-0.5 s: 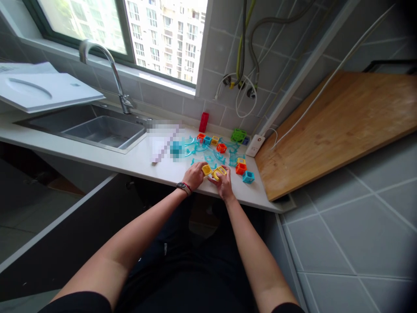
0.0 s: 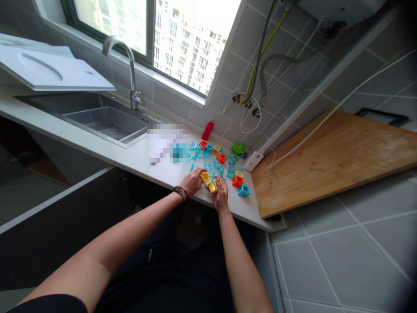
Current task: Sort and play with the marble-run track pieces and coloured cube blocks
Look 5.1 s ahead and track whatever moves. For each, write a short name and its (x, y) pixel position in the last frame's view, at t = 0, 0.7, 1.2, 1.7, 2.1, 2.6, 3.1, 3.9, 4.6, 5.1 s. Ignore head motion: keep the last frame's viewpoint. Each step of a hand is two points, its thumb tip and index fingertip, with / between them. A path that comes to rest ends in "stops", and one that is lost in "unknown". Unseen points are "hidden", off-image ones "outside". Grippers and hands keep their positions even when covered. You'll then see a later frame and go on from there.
yellow cube block: (212, 186) (217, 182) (213, 184) (209, 186) (209, 184) (208, 184) (207, 186) (212, 182) (209, 180) (205, 180)
left hand: (200, 178)/(207, 172) (198, 173)/(204, 171) (200, 177)/(208, 175) (202, 180)/(209, 178) (201, 185)/(212, 173) (204, 187)/(211, 176) (201, 188)/(211, 180) (201, 186)/(209, 176) (205, 184)/(208, 175) (207, 182)/(208, 172)
right hand: (219, 179)/(216, 178) (222, 177)/(216, 179) (217, 177)/(212, 180) (211, 176)/(208, 180) (212, 176)/(209, 179) (211, 178)/(209, 178) (209, 179)/(206, 180) (202, 185)/(210, 176) (204, 182)/(208, 175) (211, 179)/(211, 174)

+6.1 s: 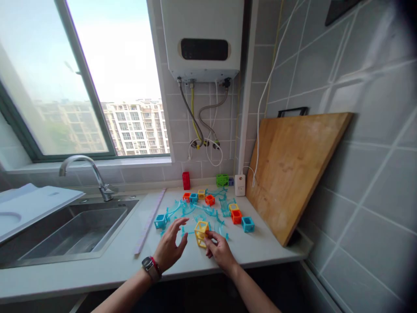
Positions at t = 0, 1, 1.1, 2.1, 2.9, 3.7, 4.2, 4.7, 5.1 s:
yellow cube block: (202, 229) (196, 231) (195, 231) (193, 234) (203, 236) (202, 233) stops
yellow cube block: (203, 241) (201, 238) (202, 236) (199, 241) (205, 239) (209, 236) (208, 237) (210, 235) (205, 243)
yellow cube block: (201, 194) (201, 194) (204, 192) (199, 183) (193, 222) (190, 226) (190, 228) (190, 230) (190, 221)
left hand: (186, 234)/(189, 220) (205, 195)/(204, 190) (206, 195)/(206, 190) (203, 184)/(200, 180) (194, 222)/(188, 218) (190, 229)/(185, 217) (188, 226)/(186, 217) (188, 230)/(184, 221) (190, 221)/(185, 219)
right hand: (204, 238)/(203, 234) (203, 238)/(199, 238) (202, 241)/(198, 238) (199, 251)/(196, 244) (204, 245)/(204, 240) (207, 242)/(205, 241) (206, 242)/(204, 242) (207, 240)/(205, 240) (204, 243)/(203, 245)

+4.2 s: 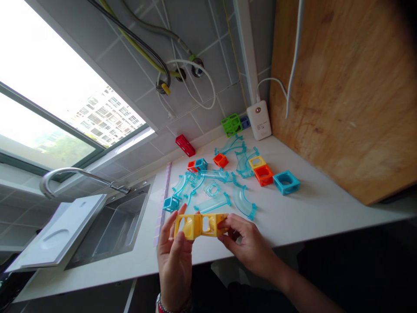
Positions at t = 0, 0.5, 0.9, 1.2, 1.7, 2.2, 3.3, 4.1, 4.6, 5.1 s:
yellow cube block: (208, 225) (210, 224) (208, 225) (210, 231) (212, 227) (210, 220) (198, 229) (214, 254) (206, 241) (216, 234)
yellow cube block: (221, 224) (223, 221) (217, 235) (220, 240) (223, 239) (223, 233) (216, 237) (211, 276) (210, 257) (222, 253)
yellow cube block: (187, 227) (187, 230) (180, 223) (198, 217) (196, 217) (195, 211) (180, 221) (218, 232) (217, 225) (225, 211)
left hand: (180, 229)/(176, 212) (181, 236)/(173, 222) (177, 225)/(168, 225) (196, 218)/(188, 221) (193, 221)/(186, 206) (198, 217)/(189, 204) (172, 232)/(186, 206) (228, 242)/(221, 211) (202, 214)/(206, 206) (202, 213)/(212, 210)
right hand: (219, 234)/(217, 233) (219, 232)/(218, 229) (216, 237)/(216, 237) (217, 239)/(215, 239) (217, 240)/(215, 231) (223, 234)/(220, 214) (215, 262)/(214, 232) (225, 232)/(224, 229) (224, 236)/(227, 230) (226, 232)/(233, 236)

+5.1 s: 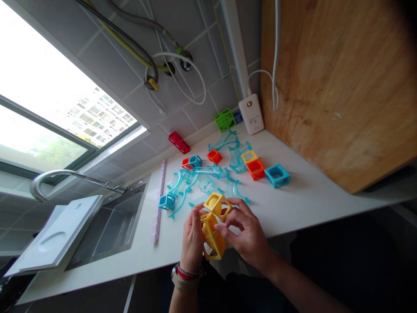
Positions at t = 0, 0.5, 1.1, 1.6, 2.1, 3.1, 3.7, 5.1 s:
yellow cube block: (210, 230) (208, 235) (206, 238) (202, 238) (206, 242) (200, 232) stops
yellow cube block: (215, 247) (213, 246) (210, 249) (199, 231) (204, 233) (198, 225) (195, 225) (199, 222)
yellow cube block: (218, 207) (213, 218) (209, 221) (218, 222) (224, 228) (214, 219) (208, 211) (209, 211)
left hand: (195, 209)/(205, 206) (196, 208)/(207, 205) (194, 211)/(204, 208) (215, 246)/(200, 210) (221, 246)/(219, 219) (217, 232)/(205, 212) (211, 229)/(184, 208) (207, 228)/(200, 213)
right hand: (218, 227)/(225, 230) (215, 232)/(219, 216) (215, 230)/(215, 221) (217, 231)/(233, 236) (224, 221)/(231, 231) (220, 222)/(220, 220) (218, 225)/(220, 213) (256, 164)/(257, 154)

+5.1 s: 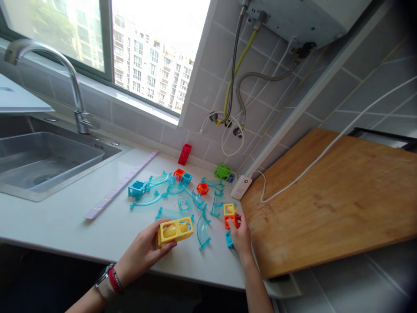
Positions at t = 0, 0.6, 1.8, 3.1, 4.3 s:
yellow cube block: (166, 241) (163, 235) (178, 190) (203, 197) (195, 190)
yellow cube block: (169, 231) (157, 217) (167, 179) (200, 185) (194, 179)
yellow cube block: (184, 228) (176, 213) (179, 171) (213, 183) (206, 177)
yellow cube block: (229, 210) (239, 197) (207, 196) (217, 198) (207, 188)
orange cube block: (231, 222) (239, 209) (209, 213) (221, 215) (221, 201)
blue cube block: (230, 239) (235, 222) (204, 222) (223, 241) (214, 218)
left hand: (173, 242)/(173, 224) (168, 223)/(168, 209) (171, 176)/(179, 172) (206, 185)/(211, 181) (204, 180)/(201, 175)
right hand: (231, 219)/(234, 214) (241, 204)/(240, 200) (213, 206)/(210, 201) (220, 201)/(209, 208) (219, 196)/(222, 193)

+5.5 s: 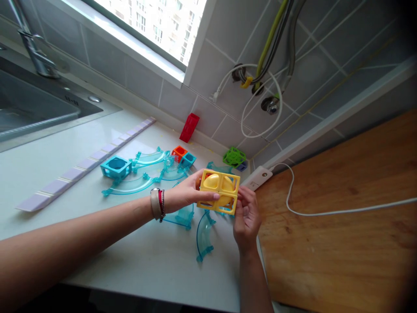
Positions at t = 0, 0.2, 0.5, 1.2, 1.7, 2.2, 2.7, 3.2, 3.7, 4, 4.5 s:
yellow cube block: (207, 200) (207, 201) (205, 203) (210, 206) (211, 205) (228, 174) (216, 149) (217, 154) (217, 154) (216, 154) (213, 154)
yellow cube block: (210, 182) (211, 183) (209, 184) (214, 187) (212, 196) (225, 166) (215, 144) (215, 151) (215, 150) (215, 150) (212, 150)
yellow cube block: (229, 184) (230, 187) (228, 189) (232, 191) (226, 194) (238, 161) (222, 140) (221, 147) (221, 147) (221, 147) (217, 145)
yellow cube block: (226, 203) (226, 206) (224, 208) (228, 210) (225, 205) (239, 171) (223, 149) (222, 154) (223, 154) (222, 154) (218, 153)
left hand: (221, 197)/(220, 177) (221, 198)/(222, 180) (222, 200)/(222, 180) (225, 200)/(222, 182) (219, 216)/(226, 180) (216, 196)/(211, 163) (219, 234)/(218, 233) (220, 236)/(218, 236) (220, 236)/(219, 236) (219, 236)/(219, 237) (219, 239)/(216, 237)
right hand: (239, 201)/(238, 191) (233, 204)/(235, 194) (231, 205)/(234, 197) (247, 200)/(239, 187) (226, 200)/(224, 180) (240, 170)/(237, 157) (223, 147)/(222, 140) (223, 152)/(223, 144) (225, 157)/(223, 144) (226, 158)/(223, 144) (215, 151)/(220, 135)

